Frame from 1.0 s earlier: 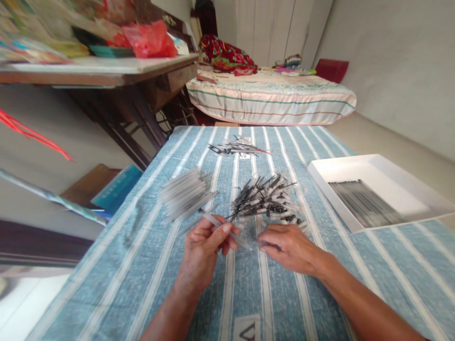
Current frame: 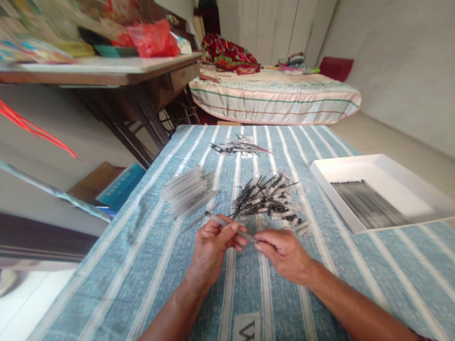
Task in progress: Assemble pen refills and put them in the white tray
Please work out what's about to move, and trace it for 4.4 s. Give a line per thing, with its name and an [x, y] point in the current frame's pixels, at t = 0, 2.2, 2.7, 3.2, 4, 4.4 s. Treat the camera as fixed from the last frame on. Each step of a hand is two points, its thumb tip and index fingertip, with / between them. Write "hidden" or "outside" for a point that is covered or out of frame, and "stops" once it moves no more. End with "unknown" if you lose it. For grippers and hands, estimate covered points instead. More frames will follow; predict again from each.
translucent pen barrel: [232, 227] [359, 203] hidden hidden hidden hidden
translucent pen barrel: [199, 219] [199, 219] hidden hidden hidden [198, 202]
right hand: [258, 244]/[256, 251] [362, 200]/[360, 210] [376, 204]/[369, 207] [375, 206]/[369, 209] [275, 206]/[272, 204] [281, 216]/[280, 213]

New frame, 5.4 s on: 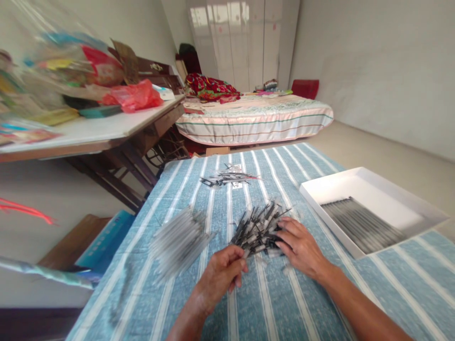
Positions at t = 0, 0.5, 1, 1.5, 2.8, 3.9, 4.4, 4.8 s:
translucent pen barrel: [237, 262] [240, 264] [237, 262] [239, 273] [241, 288] [251, 278] stops
thin black pen refill: hidden hidden [263, 249] [260, 262] hidden hidden hidden hidden
left hand: [247, 262]/[246, 262] [252, 265]/[251, 268] [249, 263]/[253, 253] [251, 277]/[256, 270] [255, 268]/[263, 259] [266, 277]/[272, 268] [265, 278]/[270, 274] [264, 280]/[268, 279]
right hand: [279, 242]/[274, 238] [280, 239]/[275, 242] [281, 245]/[273, 247] [279, 252]/[271, 255] [291, 244]/[291, 251] [275, 267]/[271, 270] [272, 270]/[269, 273] [270, 272]/[268, 274]

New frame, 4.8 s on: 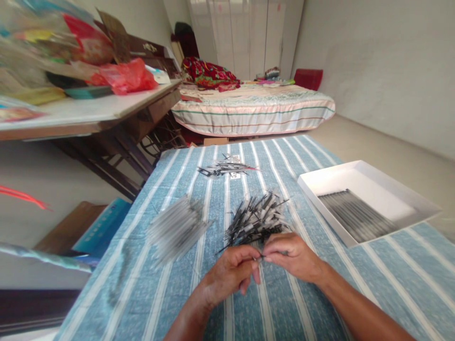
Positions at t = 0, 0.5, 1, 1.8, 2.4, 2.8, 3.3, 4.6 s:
translucent pen barrel: [246, 263] [246, 264] [245, 263] [247, 264] [248, 264] [249, 264] [248, 259] [235, 245]
left hand: [259, 266]/[263, 265] [258, 267]/[260, 268] [258, 267]/[260, 266] [258, 269]/[262, 270] [259, 271]/[263, 271] [259, 271]/[263, 272] [257, 264]/[252, 270] [242, 235]/[238, 245]
right hand: [265, 259]/[263, 261] [263, 261]/[264, 264] [264, 258]/[268, 261] [261, 261]/[269, 266] [261, 263]/[268, 266] [262, 263]/[269, 269] [284, 226]/[288, 234] [287, 245]/[289, 253]

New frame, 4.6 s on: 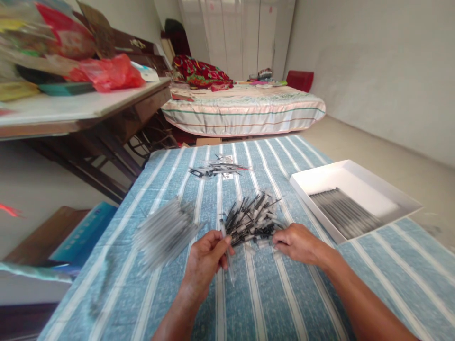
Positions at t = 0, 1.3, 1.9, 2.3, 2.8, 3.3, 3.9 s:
translucent pen cap: hidden [267, 257] [260, 267] [262, 261] [258, 259] [256, 255] [254, 255]
left hand: [234, 237]/[230, 247] [230, 235]/[227, 243] [226, 237]/[222, 236] [223, 236]/[218, 236] [223, 236]/[217, 237] [221, 237]/[215, 237] [227, 238]/[225, 236]
right hand: [279, 246]/[282, 253] [268, 262]/[267, 263] [256, 270]/[259, 267] [262, 266]/[263, 261] [259, 267]/[261, 262] [257, 264]/[262, 259] [254, 264]/[253, 256]

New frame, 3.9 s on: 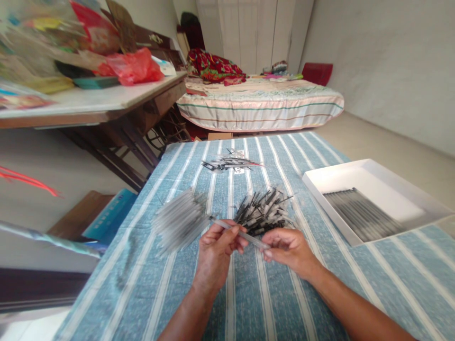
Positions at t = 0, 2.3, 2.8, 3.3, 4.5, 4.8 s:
translucent pen barrel: [240, 233] [366, 213] [358, 208] hidden hidden hidden
right hand: [264, 255]/[263, 247] [367, 211]/[359, 214] [369, 211]/[364, 213] [276, 239]/[276, 245] [282, 234]/[281, 238] [282, 233]/[282, 238]

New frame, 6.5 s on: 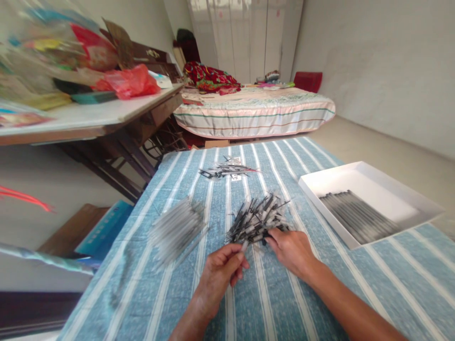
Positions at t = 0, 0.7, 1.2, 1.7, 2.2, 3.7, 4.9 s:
translucent pen barrel: [237, 257] [237, 261] [240, 267] [237, 254] [237, 268] [252, 272] [251, 274]
thin black pen refill: hidden [261, 246] [265, 250] [240, 235] [241, 258] [253, 269] [254, 267]
left hand: [246, 254]/[247, 252] [249, 260]/[251, 258] [252, 272]/[253, 278] [239, 256]/[244, 253] [239, 261]/[244, 242] [254, 265]/[259, 249] [258, 268]/[263, 257]
right hand: [269, 239]/[271, 240] [274, 245]/[267, 247] [266, 256]/[264, 259] [279, 239]/[274, 236] [270, 246]/[270, 248] [266, 247]/[261, 244] [265, 257]/[265, 256]

